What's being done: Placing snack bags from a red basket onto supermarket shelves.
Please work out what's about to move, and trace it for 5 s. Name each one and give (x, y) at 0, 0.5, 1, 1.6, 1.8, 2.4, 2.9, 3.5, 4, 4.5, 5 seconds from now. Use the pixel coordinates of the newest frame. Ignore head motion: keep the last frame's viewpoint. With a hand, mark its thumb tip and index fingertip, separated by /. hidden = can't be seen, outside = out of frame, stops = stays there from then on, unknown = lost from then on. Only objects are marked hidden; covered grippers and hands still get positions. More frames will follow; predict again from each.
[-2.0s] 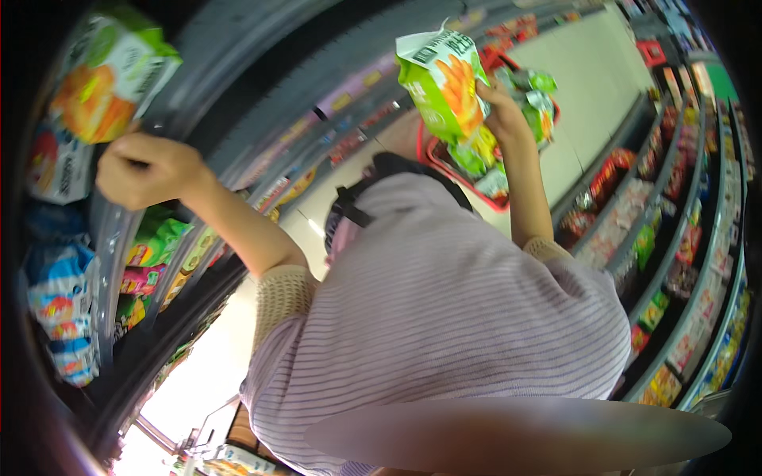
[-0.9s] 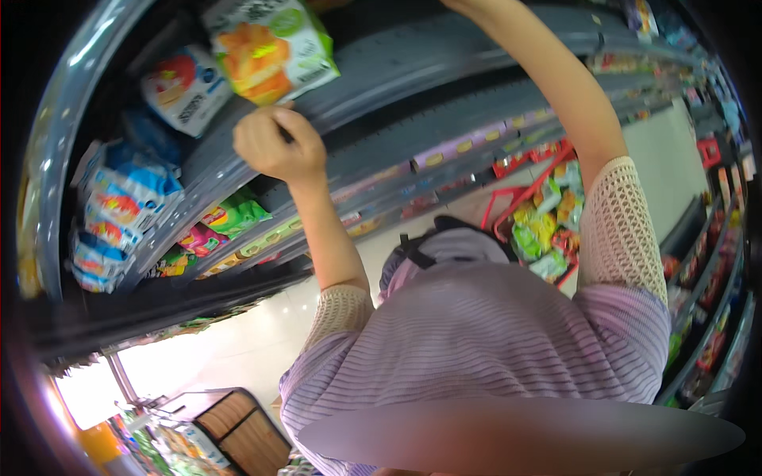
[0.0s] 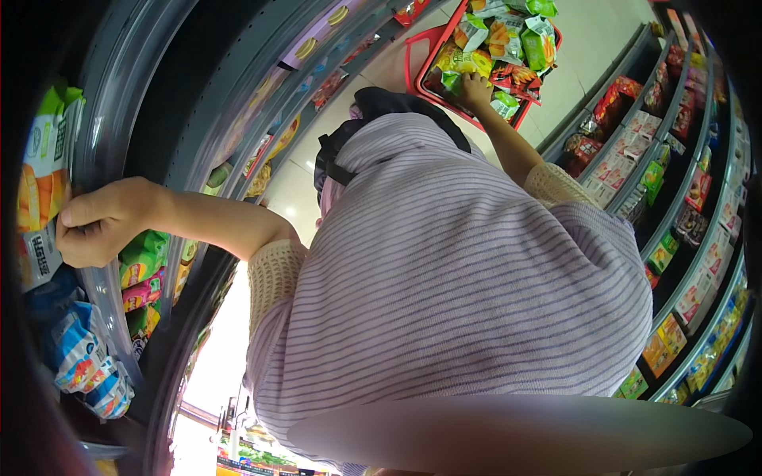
green and white potato snack bag: (456, 83) (464, 70) outside hidden hidden hidden hidden hidden hidden hidden hidden
green and white potato snack bag: (505, 105) (505, 105) (505, 105) hidden hidden hidden (498, 112) (495, 111) outside hidden hidden
left hand: (60, 220)/(77, 195) (62, 218)/(77, 191) (69, 203)/(80, 180) (85, 170)/(87, 167) (83, 175)/(89, 168) (72, 193)/(80, 178) (55, 218)/(73, 190) (60, 212)/(77, 198) (63, 197)/(78, 191) (81, 169)/(88, 174) (82, 166)/(88, 174)
right hand: (448, 98)/(466, 76) (468, 89)/(476, 73) outside unknown

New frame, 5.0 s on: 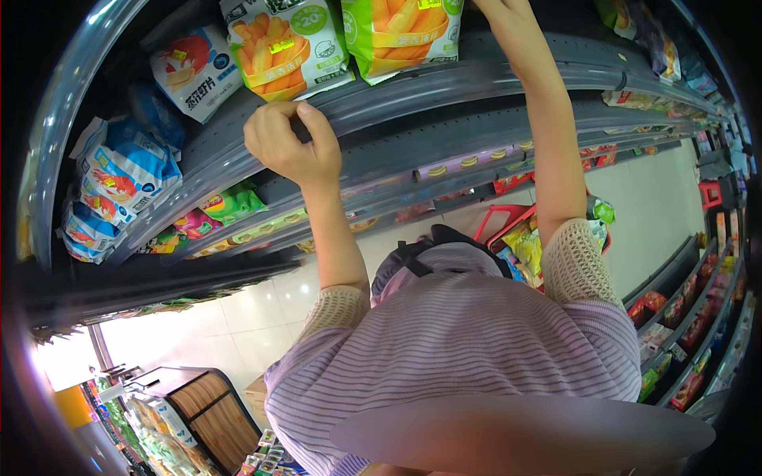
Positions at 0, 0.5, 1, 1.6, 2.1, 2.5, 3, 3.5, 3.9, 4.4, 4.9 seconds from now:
green and white potato snack bag: (402, 30) (386, 15) stops
green and white potato snack bag: (596, 237) (596, 237) (596, 237) (596, 237) (596, 237) (596, 237) (665, 207) (638, 219) (630, 222) (685, 149) outside
left hand: (307, 102)/(301, 112) (303, 104)/(301, 112) (295, 100)/(285, 107) (298, 103)/(285, 102) (297, 104)/(285, 105) (266, 109)/(263, 111) (228, 113)/(236, 123) (220, 99)/(224, 110) (220, 113)/(226, 126) (249, 120)/(251, 125) (268, 116)/(276, 121)
right hand: outside (404, 56)/outside (489, 229)/(488, 222) (495, 286)/(503, 273) (525, 267)/(523, 265) (516, 261)/(519, 263) (606, 232)/(622, 227) (586, 244)/(609, 235) (588, 246)/(608, 235) (630, 193)/(633, 159) outside

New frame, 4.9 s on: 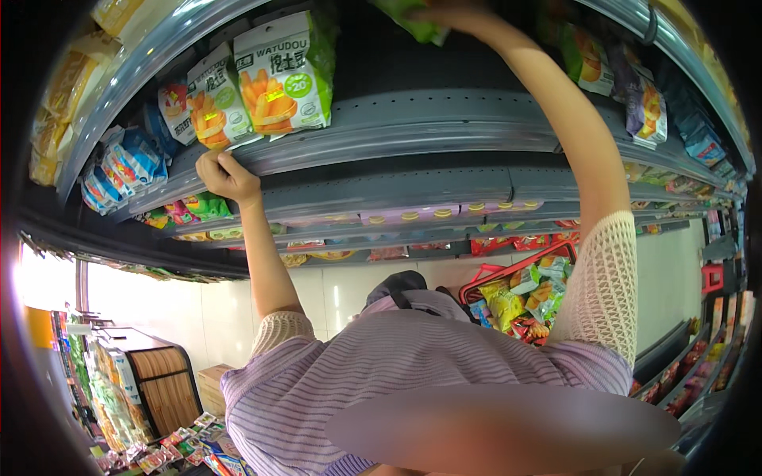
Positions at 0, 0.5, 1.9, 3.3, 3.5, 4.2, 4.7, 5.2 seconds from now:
green and white potato snack bag: (414, 18) (373, 25) (353, 6) hidden hidden hidden hidden hidden
green and white potato snack bag: hidden hidden (538, 297) (366, 31) stops
green and white potato snack bag: (574, 282) (574, 282) (574, 282) (574, 282) (574, 282) (574, 287) (577, 273) (534, 234)
left hand: (222, 152)/(229, 155) (224, 154)/(229, 155) (202, 145)/(209, 153) (215, 157)/(218, 154) (206, 151)/(210, 153) (199, 147)/(204, 150) (199, 151)/(206, 150) (204, 152)/(213, 154)
right hand: (415, 13)/outside (360, 6)/outside (537, 296)/(558, 298) (463, 82)/(456, 54) (531, 225)/(523, 214) (576, 283)/(581, 262) (587, 286)/(592, 276) (559, 246)/(568, 227)

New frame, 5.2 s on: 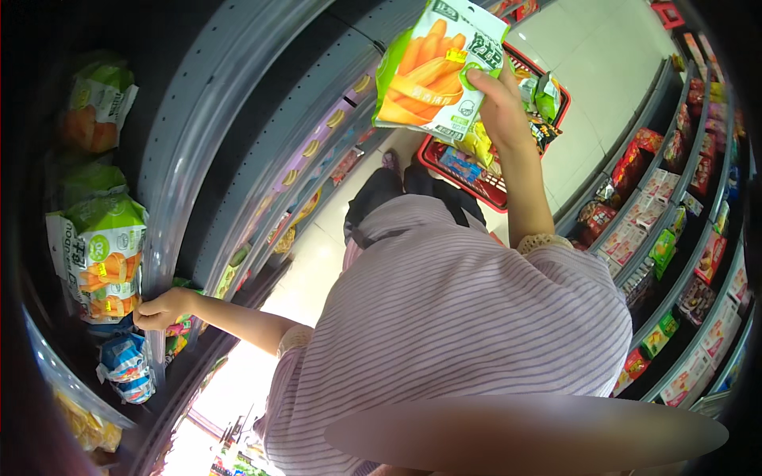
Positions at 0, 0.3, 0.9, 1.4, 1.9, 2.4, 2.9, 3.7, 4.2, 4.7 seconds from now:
green and white potato snack bag: (438, 69) (396, 62) (124, 77) (113, 106) (109, 116) stops
green and white potato snack bag: hidden hidden hidden hidden hidden (479, 102) (479, 100) (442, 85) (273, 20) (97, 161)
left hand: (136, 311)/(142, 299) (139, 310)/(144, 297) (147, 299)/(149, 292) (150, 300)/(152, 295) (147, 307)/(150, 300) (136, 312)/(140, 303) (137, 312)/(142, 307) (137, 306)/(143, 301) (140, 302)/(147, 297) (142, 299)/(151, 295)
right hand: (471, 72)/(469, 38) (436, 52)/outside (101, 60)/(114, 16) (139, 109)/(112, 28) (178, 67)/(141, 10) (466, 114)/(474, 111) (478, 99)/(493, 99) (501, 85)/(485, 73) (390, 8)/outside (160, 112)/(127, 52)

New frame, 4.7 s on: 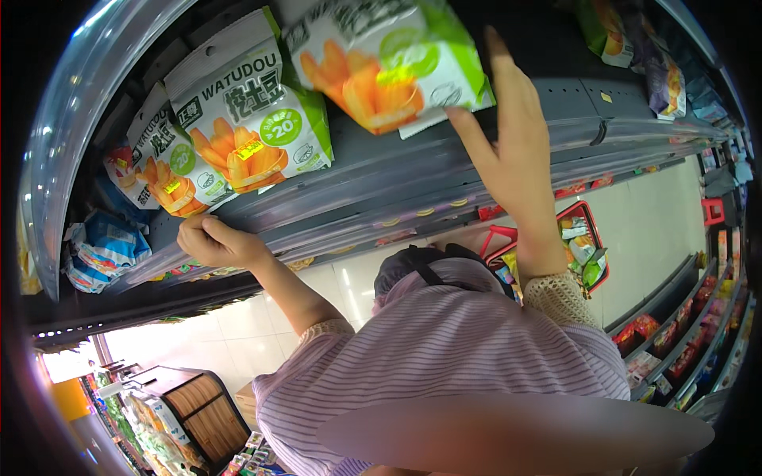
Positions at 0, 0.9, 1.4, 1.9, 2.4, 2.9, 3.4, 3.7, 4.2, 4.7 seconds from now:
green and white potato snack bag: (577, 229) (577, 229) (568, 234) (585, 233) (610, 202) (599, 151) (566, 71) (544, 50) outside outside
left hand: (205, 215)/(214, 220) (180, 213)/(184, 209) (165, 219)/(161, 207) (179, 212)/(181, 206) (185, 211)/(194, 210) (195, 214)/(205, 216) (202, 215)/(211, 216) stops
right hand: (456, 104)/(493, 38) (550, 207)/(554, 198) (553, 239)/(552, 246) (598, 256)/(598, 247) (653, 245)/(653, 213) (662, 188)/(659, 162) (636, 90)/(636, 89) (552, 67)/(565, 7) outside outside

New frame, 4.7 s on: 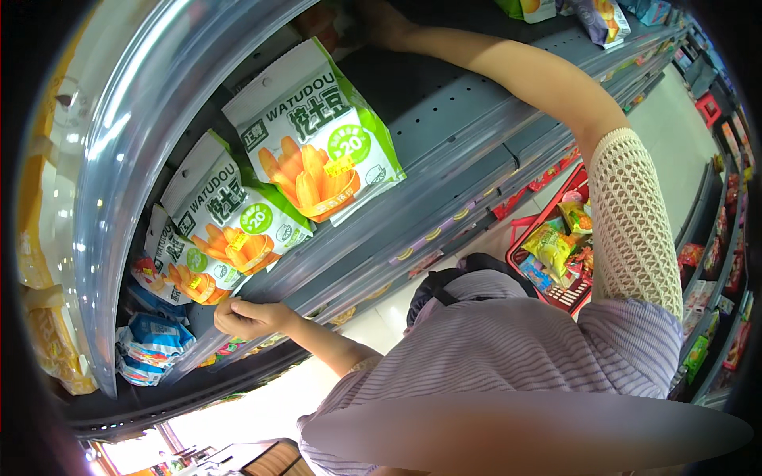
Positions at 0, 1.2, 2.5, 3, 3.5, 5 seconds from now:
green and white potato snack bag: hidden (620, 218) (626, 237) (607, 251) (573, 295) (561, 239)
left hand: (230, 302)/(238, 299) (204, 294)/(208, 290) (205, 292)/(210, 288) (205, 294)/(211, 290) (209, 296)/(213, 292) (208, 300)/(216, 296)
right hand: (341, 42)/outside (608, 225)/(618, 222) (621, 196)/(616, 190) (608, 196)/(600, 194) (582, 240)/(564, 260) (554, 270)/(557, 207)

